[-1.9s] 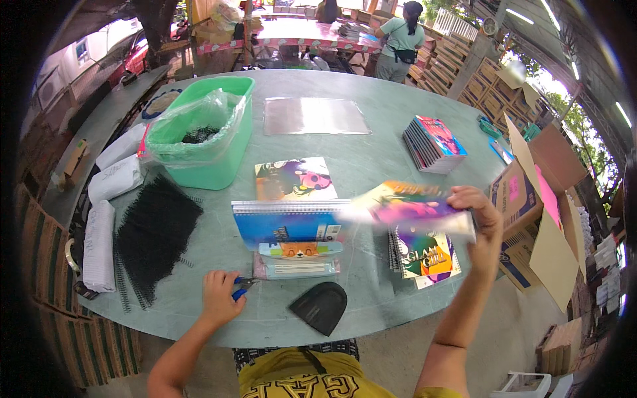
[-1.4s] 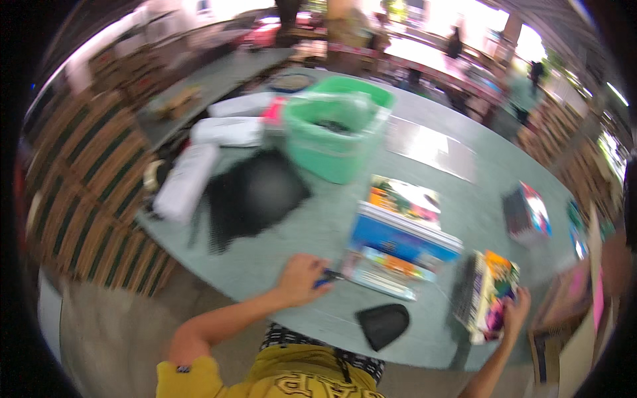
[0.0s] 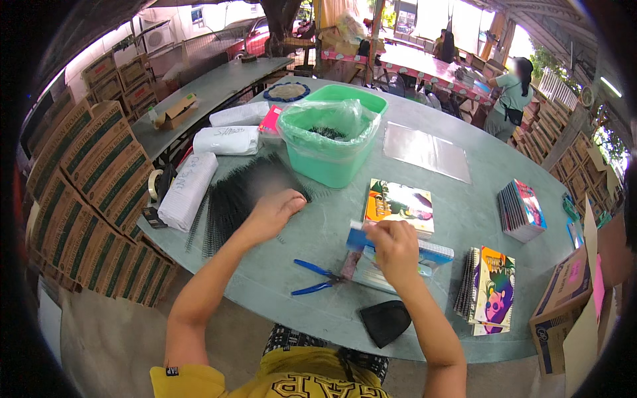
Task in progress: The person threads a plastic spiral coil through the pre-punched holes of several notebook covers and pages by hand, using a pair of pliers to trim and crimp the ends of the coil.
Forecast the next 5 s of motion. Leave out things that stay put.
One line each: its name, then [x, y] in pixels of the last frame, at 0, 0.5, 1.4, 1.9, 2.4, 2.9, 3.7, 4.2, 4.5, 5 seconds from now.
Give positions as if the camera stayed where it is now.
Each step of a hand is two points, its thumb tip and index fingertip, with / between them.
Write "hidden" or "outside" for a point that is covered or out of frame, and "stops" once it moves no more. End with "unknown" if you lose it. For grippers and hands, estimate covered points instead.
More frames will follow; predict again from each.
blue-handled pliers: [320, 278] [320, 278] [320, 278] [320, 278] [320, 278] [320, 278] [320, 278] [319, 278] [341, 226] [344, 227]
Glam Girl notebook with blue back: [398, 253] [405, 241] [408, 247] [408, 247] [404, 244] [402, 245] [402, 245] [404, 244] [408, 246] [410, 250]
black plastic spiral coil: [289, 211] [335, 216] [345, 220] [338, 223] [340, 217] [345, 221] [344, 218] [326, 220] [338, 219] [334, 216]
left hand: [300, 200]/[299, 195] [336, 221]/[337, 214] [348, 223]/[343, 217] [330, 228]/[328, 219] [345, 218]/[342, 214] [344, 229]/[343, 219] [348, 231]/[346, 216] [304, 285]/[313, 268] [326, 243]/[327, 223] [327, 241]/[324, 222]
right hand: [373, 241]/[371, 228] [346, 229]/[364, 225] [357, 230]/[357, 221] [350, 226]/[357, 224] [354, 226]/[361, 219] [364, 230]/[369, 225] [358, 224]/[365, 216] [356, 225]/[365, 217] [360, 228]/[368, 218] [362, 229]/[370, 221]

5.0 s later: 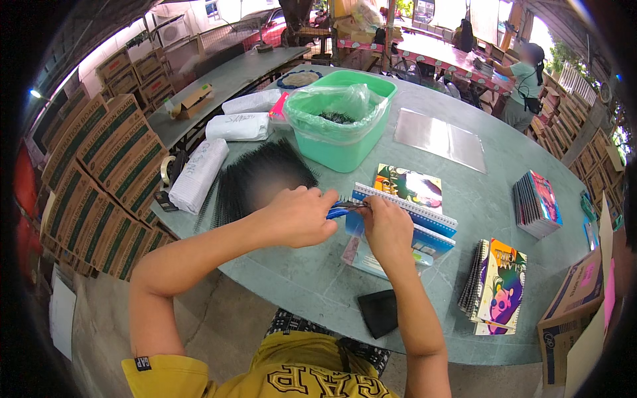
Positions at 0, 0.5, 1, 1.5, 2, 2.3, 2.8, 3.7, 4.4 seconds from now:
blue-handled pliers: [340, 208] [335, 222] [304, 259] stops
black rubber pad: [378, 312] [378, 312] [388, 318] [351, 209] [350, 203] [373, 232] [364, 209] [408, 270] [387, 306]
Glam Girl notebook with blue back: [410, 237] [410, 235] [399, 229] [394, 228] [396, 227] [402, 232] [410, 236] [401, 225] [405, 235]
black plastic spiral coil: [334, 198] [326, 197] [315, 205] [375, 214] [381, 219] hidden hidden [392, 212] [393, 228]
left hand: [324, 222]/[324, 204] [322, 237]/[317, 224] [392, 314]/[406, 291] [341, 223]/[350, 203] [352, 213]/[361, 199] [362, 225]/[373, 211] [366, 206]/[374, 191] [411, 245]/[422, 234] [410, 252]/[418, 233]
right hand: [363, 213]/[371, 205] [365, 213]/[375, 202] [371, 215]/[374, 205] [408, 232]/[407, 226] [407, 237]/[405, 227] [401, 241]/[405, 223] [416, 238]/[419, 227] [454, 238]/[431, 233] [430, 252]/[430, 238]

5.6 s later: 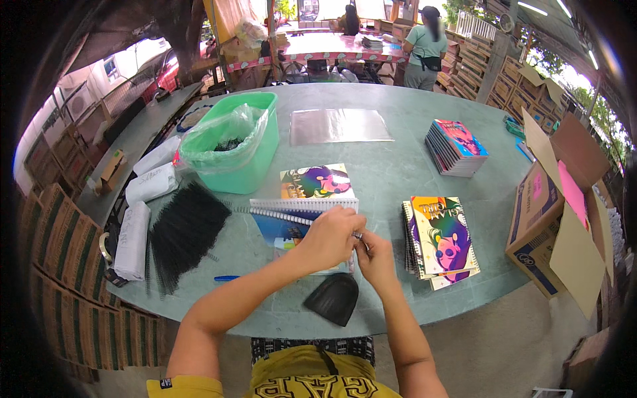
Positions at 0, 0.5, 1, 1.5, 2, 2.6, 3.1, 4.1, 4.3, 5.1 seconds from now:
blue-handled pliers: [228, 279] [243, 288] [234, 252] [237, 256] [224, 261] [221, 275] stops
Glam Girl notebook with blue back: [297, 226] [308, 226] [297, 235] [309, 236] [289, 223] [433, 179] [439, 235] stops
Glam Girl notebook with blue back: [302, 206] [302, 206] [302, 206] [302, 206] [302, 206] [302, 206] [302, 206] [295, 227] [303, 226] [302, 230]
black plastic spiral coil: [287, 217] [302, 217] [289, 222] [318, 231] [286, 206] [459, 168] [419, 237] stops
black plastic spiral coil: hidden hidden hidden hidden hidden hidden [151, 269] [218, 214] [257, 219] [254, 225]
left hand: [354, 241]/[363, 228] [238, 298]/[242, 278] [254, 258]/[259, 250] [256, 249]/[267, 253] [242, 273]/[239, 256] [191, 254]/[187, 245] [161, 245]/[155, 246] [222, 220]/[220, 216] [255, 221]/[255, 210] [252, 225]/[247, 218]
right hand: [355, 240]/[353, 227] [361, 228]/[355, 216] [263, 228]/[248, 216] [265, 228]/[270, 217] [251, 173]/[257, 138] [444, 198]/[452, 173] [340, 212]/[346, 191] [262, 230]/[275, 218] [261, 236]/[273, 221] [266, 229]/[263, 220]

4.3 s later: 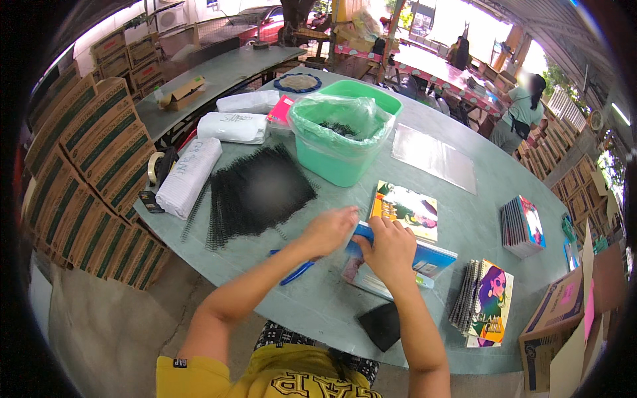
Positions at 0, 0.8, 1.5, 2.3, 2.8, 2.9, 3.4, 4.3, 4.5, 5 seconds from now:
black rubber pad: [381, 325] [381, 325] [381, 325] [356, 227] [356, 226] [360, 244] [359, 283] [351, 221] [372, 245] [390, 227]
black plastic spiral coil: [350, 219] [358, 229] [346, 225] [382, 225] [372, 233] [308, 220] [336, 220] [375, 232] [389, 245] [398, 246]
left hand: [349, 220]/[351, 209] [357, 229]/[354, 219] [350, 233]/[351, 216] [356, 241]/[359, 221] [343, 230]/[356, 216] [345, 233]/[356, 217] [345, 281]/[361, 265] [351, 229]/[361, 214] [354, 229]/[363, 215] [373, 207]/[379, 183]
right hand: [354, 240]/[373, 232] [367, 238]/[367, 228] [364, 235]/[373, 225] [408, 249]/[414, 239] [406, 253]/[409, 245] [408, 253]/[409, 244] [374, 236]/[381, 232] [416, 256]/[418, 250] stops

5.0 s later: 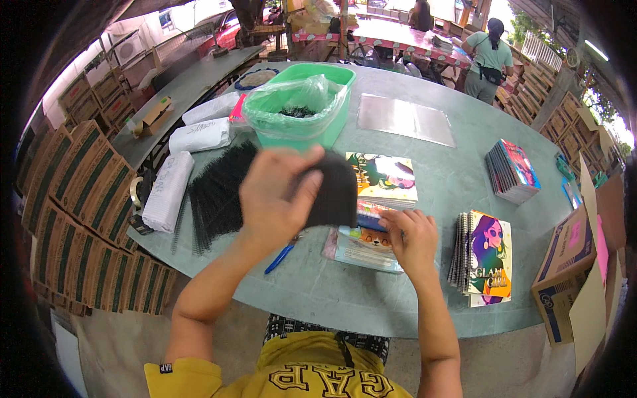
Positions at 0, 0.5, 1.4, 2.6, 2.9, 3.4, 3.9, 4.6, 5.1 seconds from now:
blue-handled pliers: [281, 256] [281, 256] [281, 256] [281, 256] [281, 256] [281, 256] [281, 256] [279, 248] [287, 217]
black rubber pad: [329, 191] [339, 252] [367, 206] [384, 244] [370, 286] [361, 286] stops
Glam Girl notebook with blue back: [371, 219] [358, 212] [389, 222] [365, 215] [357, 216] [353, 211] [346, 216] [352, 207] [352, 215]
black plastic spiral coil: [364, 211] [323, 194] [386, 216] [337, 194] [348, 207] [347, 198] [336, 208] [343, 188] [350, 197]
left hand: [312, 175]/[307, 150] [338, 226]/[344, 214] [366, 210]/[370, 193] [385, 219]/[393, 203] [374, 272]/[382, 260] [411, 230]/[412, 216] [412, 233]/[413, 222] [274, 258]/[274, 243] [301, 224]/[306, 219]
right hand: [383, 222]/[384, 215] [384, 221]/[382, 211] [398, 226]/[398, 216] [427, 216]/[397, 217] [400, 226]/[396, 217] [402, 230]/[400, 226] [406, 233]/[405, 226] [358, 203]/[358, 181] [317, 196]/[303, 187]

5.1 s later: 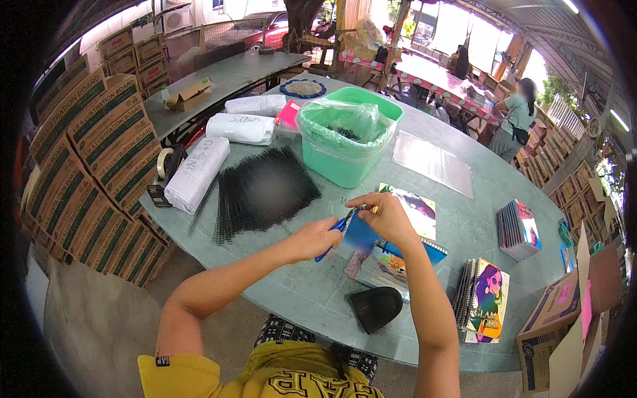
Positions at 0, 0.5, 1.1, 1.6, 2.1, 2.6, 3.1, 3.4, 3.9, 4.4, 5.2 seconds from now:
blue-handled pliers: [336, 230] [337, 238] [320, 232] [355, 200] [356, 205] [337, 228] [321, 242] [309, 233] stops
Glam Girl notebook with blue back: [388, 242] [397, 246] [387, 236] [398, 240] [402, 247] [514, 270] [494, 300] stops
black plastic spiral coil: [390, 225] [408, 239] [392, 216] [410, 230] [418, 239] [516, 291] [477, 292] stops
bunch of unbound Glam Girl notebooks: [411, 208] [411, 208] [411, 208] [411, 208] [411, 208] [411, 208] [411, 208] [404, 212] [408, 216] [441, 199] [411, 238]
left hand: [340, 239]/[343, 235] [347, 236]/[349, 245] [329, 244]/[326, 230] [358, 209]/[356, 199] [358, 224]/[358, 210] [330, 241]/[326, 231] [352, 241]/[346, 226] [364, 230]/[368, 218] [366, 229]/[373, 217] [393, 211]/[390, 204] [387, 229]/[383, 196]
right hand: [361, 217]/[350, 206] [360, 221]/[365, 210] [378, 205]/[386, 182] [368, 220]/[369, 214] [368, 231]/[368, 222] [532, 284]/[531, 275] [446, 240]/[450, 240] [420, 227]/[429, 232] [432, 234]/[433, 232] [458, 211]/[463, 205] [440, 257]/[458, 243]

